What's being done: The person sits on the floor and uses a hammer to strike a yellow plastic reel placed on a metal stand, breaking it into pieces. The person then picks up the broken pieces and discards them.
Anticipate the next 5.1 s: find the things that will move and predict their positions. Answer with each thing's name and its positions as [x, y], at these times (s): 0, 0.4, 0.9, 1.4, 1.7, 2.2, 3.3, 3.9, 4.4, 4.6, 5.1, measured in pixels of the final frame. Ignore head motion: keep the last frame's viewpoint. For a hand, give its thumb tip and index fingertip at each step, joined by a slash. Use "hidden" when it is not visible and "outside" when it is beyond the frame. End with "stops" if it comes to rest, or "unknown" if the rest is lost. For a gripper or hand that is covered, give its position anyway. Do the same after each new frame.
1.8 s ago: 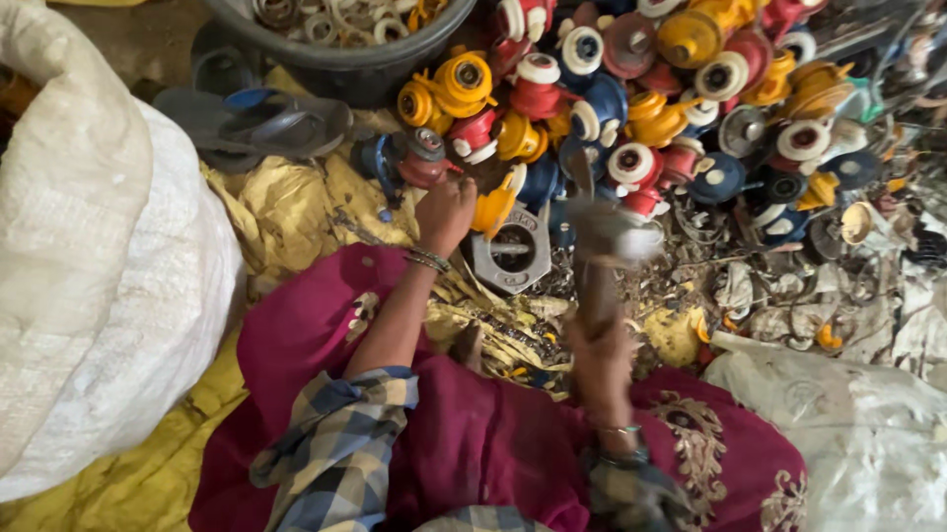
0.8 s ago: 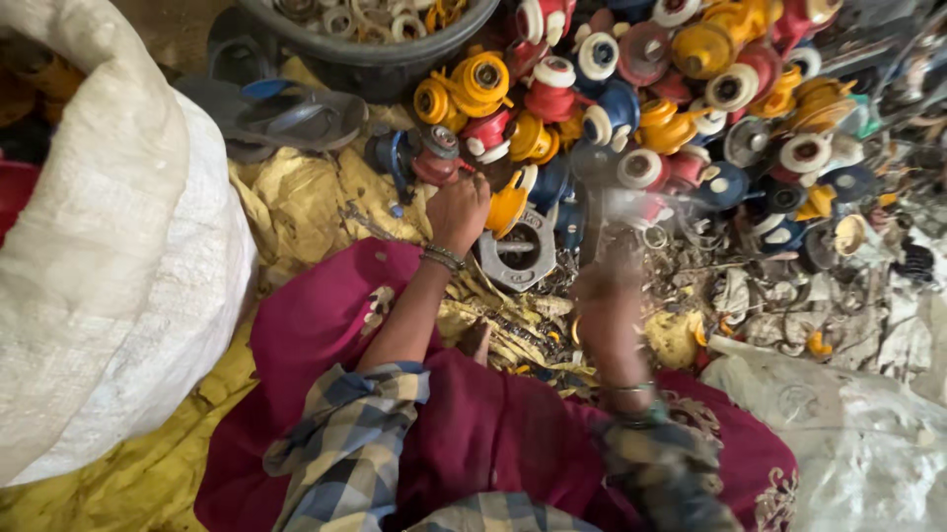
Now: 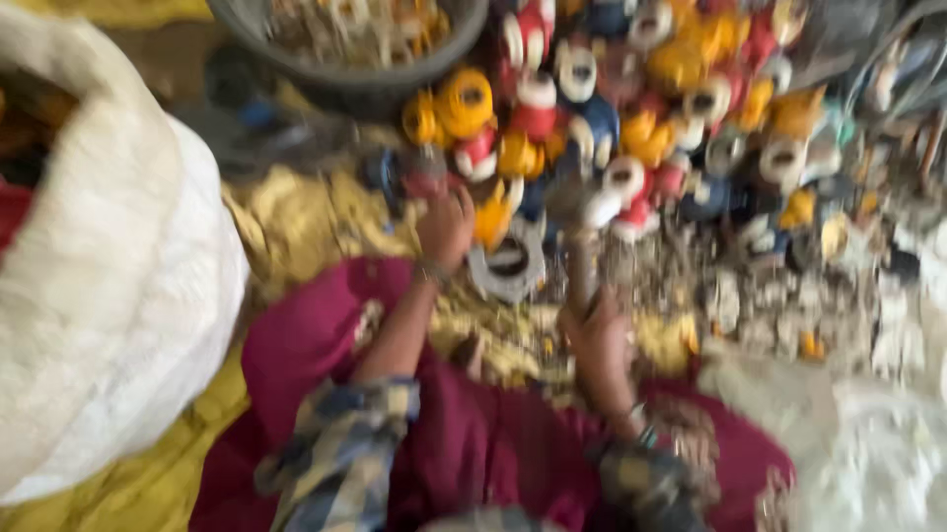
hammer with wooden handle: [582, 244] [716, 242] [819, 270] [699, 230] [685, 231] [813, 278] [625, 244] [565, 279] [550, 296] stops
yellow plastic reel: [493, 219] [488, 220] [490, 226] [492, 226] [489, 223] [488, 223] [491, 221] [491, 247] [480, 240] [485, 245] [510, 246]
left hand: [461, 187]/[455, 196] [460, 196]/[456, 219] [460, 197]/[456, 224] [464, 196]/[459, 217] [458, 198]/[454, 221] [461, 197]/[455, 219] [468, 201]/[463, 215] [475, 212]/[461, 228] [463, 215]/[456, 221] [474, 212]/[459, 224] [504, 224]/[489, 229]
right hand: [565, 302]/[585, 286] [581, 270]/[611, 247] [730, 257]/[755, 247] [633, 284]/[660, 274] [583, 261]/[601, 247] [738, 265]/[766, 260] [594, 315]/[600, 315] [552, 330]/[576, 304] [546, 348]/[561, 344] stops

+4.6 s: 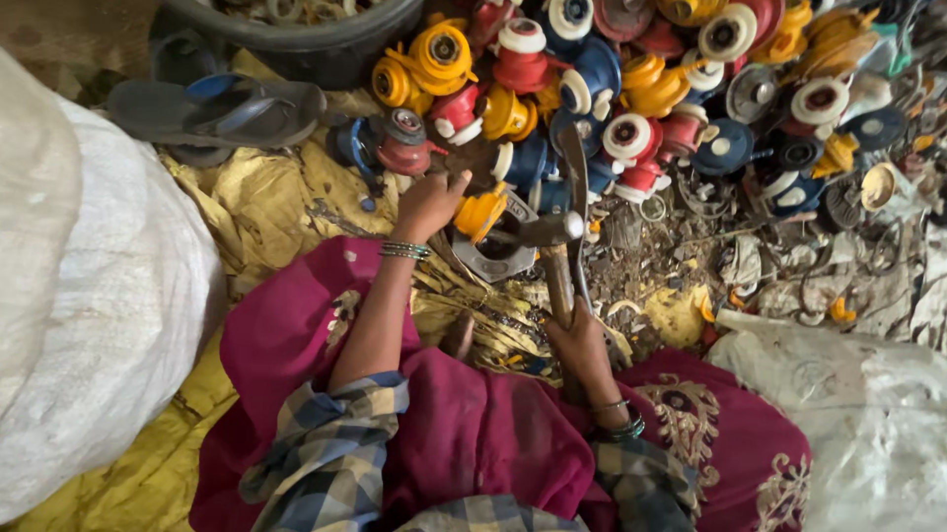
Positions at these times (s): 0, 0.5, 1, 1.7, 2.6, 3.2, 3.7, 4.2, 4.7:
hammer with wooden handle: [555, 266] [557, 268] [556, 269] [560, 268] [555, 265] [689, 214] [664, 228] [722, 216] [706, 203]
yellow plastic reel: [481, 213] [503, 217] [470, 225] [480, 226] [473, 206] [484, 197] [469, 194] [483, 197] [491, 196]
left hand: [466, 178]/[452, 190] [494, 194]/[480, 197] [446, 179]/[437, 201] [475, 178]/[454, 204] [453, 154]/[446, 181] [452, 151]/[451, 181] [440, 146]/[439, 174] [460, 157]/[454, 172] [465, 150]/[462, 182]
right hand: [549, 320]/[567, 313] [551, 323]/[567, 312] [549, 321]/[565, 311] [551, 317]/[564, 311] [549, 320]/[561, 305] [590, 263]/[606, 252] [611, 288]/[627, 274] [622, 273]/[641, 257] [643, 275]/[665, 258]

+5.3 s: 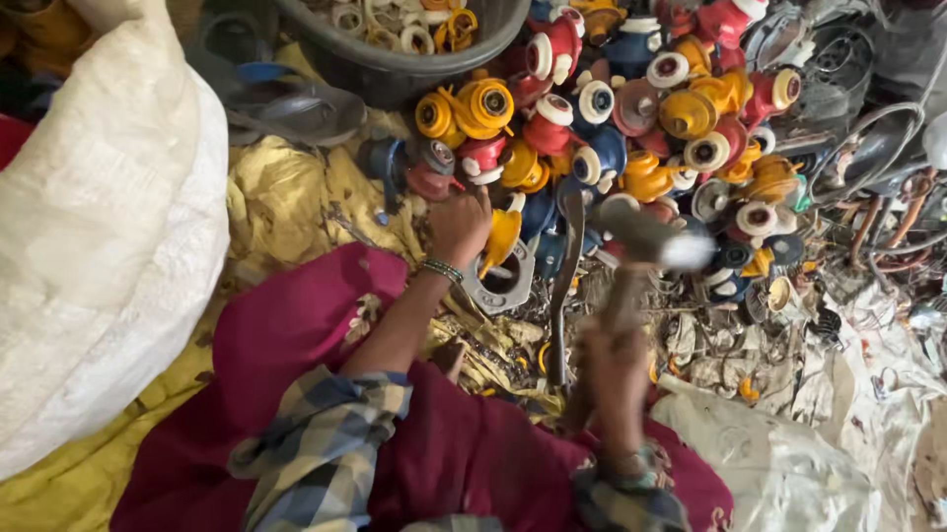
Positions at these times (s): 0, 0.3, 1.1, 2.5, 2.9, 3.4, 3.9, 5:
hammer with wooden handle: [633, 278] [784, 312] [565, 300] [549, 339] [539, 343] [544, 348] [544, 348] [537, 327]
yellow plastic reel: [502, 233] [501, 240] [494, 231] [465, 216] [476, 249] [491, 254] [506, 277] [514, 287]
left hand: [489, 197]/[477, 220] [485, 195]/[474, 223] [486, 203]/[474, 217] [458, 227]/[459, 205] [446, 242]/[461, 259] [466, 253]/[474, 247] [497, 283]/[498, 260] [502, 307]/[495, 318]
right hand: [594, 329]/[606, 327] [612, 286]/[631, 277] [553, 328]/[573, 320] [525, 357]/[541, 356] [542, 356]/[540, 361] [521, 433]/[518, 412] [534, 414]/[536, 400] [518, 356]/[526, 356]

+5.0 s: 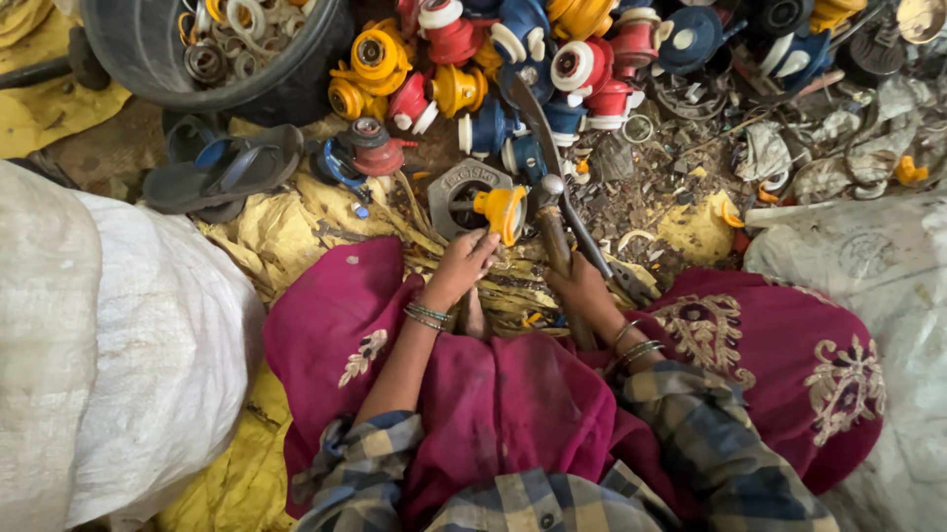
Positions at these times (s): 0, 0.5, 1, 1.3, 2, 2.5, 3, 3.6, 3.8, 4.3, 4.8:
hammer with wooden handle: [555, 236] [598, 197] [567, 196] [669, 121] [555, 161] [643, 78] [567, 163] [532, 132] [671, 57] [556, 111] [559, 136]
yellow plastic reel: [500, 211] [498, 202] [475, 192] [472, 186] [470, 184] [473, 185] [471, 186] [470, 174] [477, 183] [491, 199] [476, 179]
left hand: [497, 237]/[500, 250] [489, 235]/[477, 242] [470, 217]/[467, 231] [466, 211]/[457, 224] [465, 207]/[458, 221] [470, 208]/[459, 220] [468, 205]/[459, 219] [468, 202]/[462, 214] stops
right hand: [550, 273]/[564, 269] [579, 257]/[607, 239] [564, 254]/[592, 234] [585, 209]/[622, 184] [543, 241]/[570, 221] [588, 199]/[614, 174] [573, 239]/[599, 223] [543, 215]/[563, 203] [576, 169]/[582, 165] [550, 209]/[568, 185] [546, 216]/[569, 196]

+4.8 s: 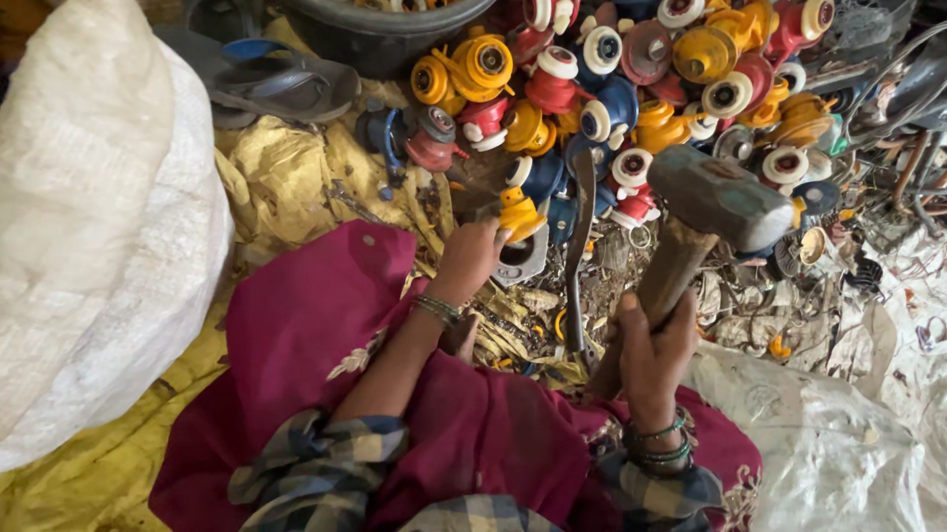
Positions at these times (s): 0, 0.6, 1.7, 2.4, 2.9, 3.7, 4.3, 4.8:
hammer with wooden handle: [688, 244] [561, 279] [828, 307] [641, 266] [848, 285] [570, 254] [833, 265] [850, 291]
left hand: [507, 234]/[493, 242] [498, 237]/[490, 243] [501, 236]/[493, 242] [500, 240]/[496, 244] [506, 240]/[498, 245] [492, 241]/[491, 242] [500, 239]/[489, 246] [492, 245]/[488, 248]
right hand: [632, 298]/[655, 289] [557, 317]/[572, 314] [689, 291]/[702, 277] [592, 288]/[607, 277] [726, 277]/[746, 256] [576, 293]/[591, 288] [726, 286]/[731, 279] [793, 312]/[810, 286]

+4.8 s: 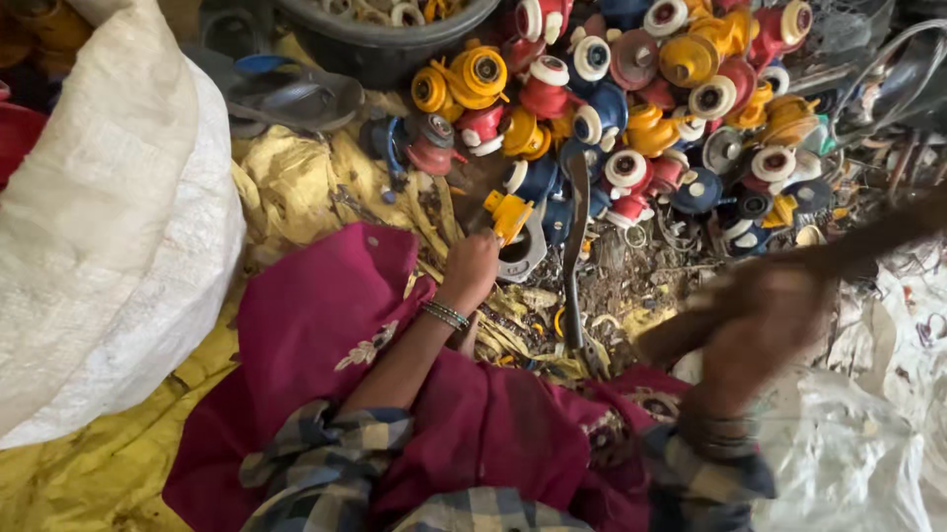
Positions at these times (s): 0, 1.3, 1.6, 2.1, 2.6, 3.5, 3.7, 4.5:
hammer with wooden handle: [829, 266] [623, 309] [621, 325] [639, 307] stops
yellow plastic reel: [507, 214] [490, 219] [513, 218] [545, 277] [564, 314] [567, 325] [566, 322] [562, 302]
left hand: [494, 244]/[491, 248] [482, 216]/[479, 192] [506, 216]/[503, 198] [539, 268]/[541, 251] [574, 317]/[580, 274] [577, 326]/[582, 285] [576, 321]/[577, 285] [560, 302]/[558, 286]
right hand: [778, 288]/[794, 265] [611, 314]/[601, 324] [608, 329]/[601, 332] [545, 333]/[589, 284] [542, 333]/[561, 302] [541, 343]/[551, 318] [540, 345]/[551, 318] [554, 323]/[566, 311]

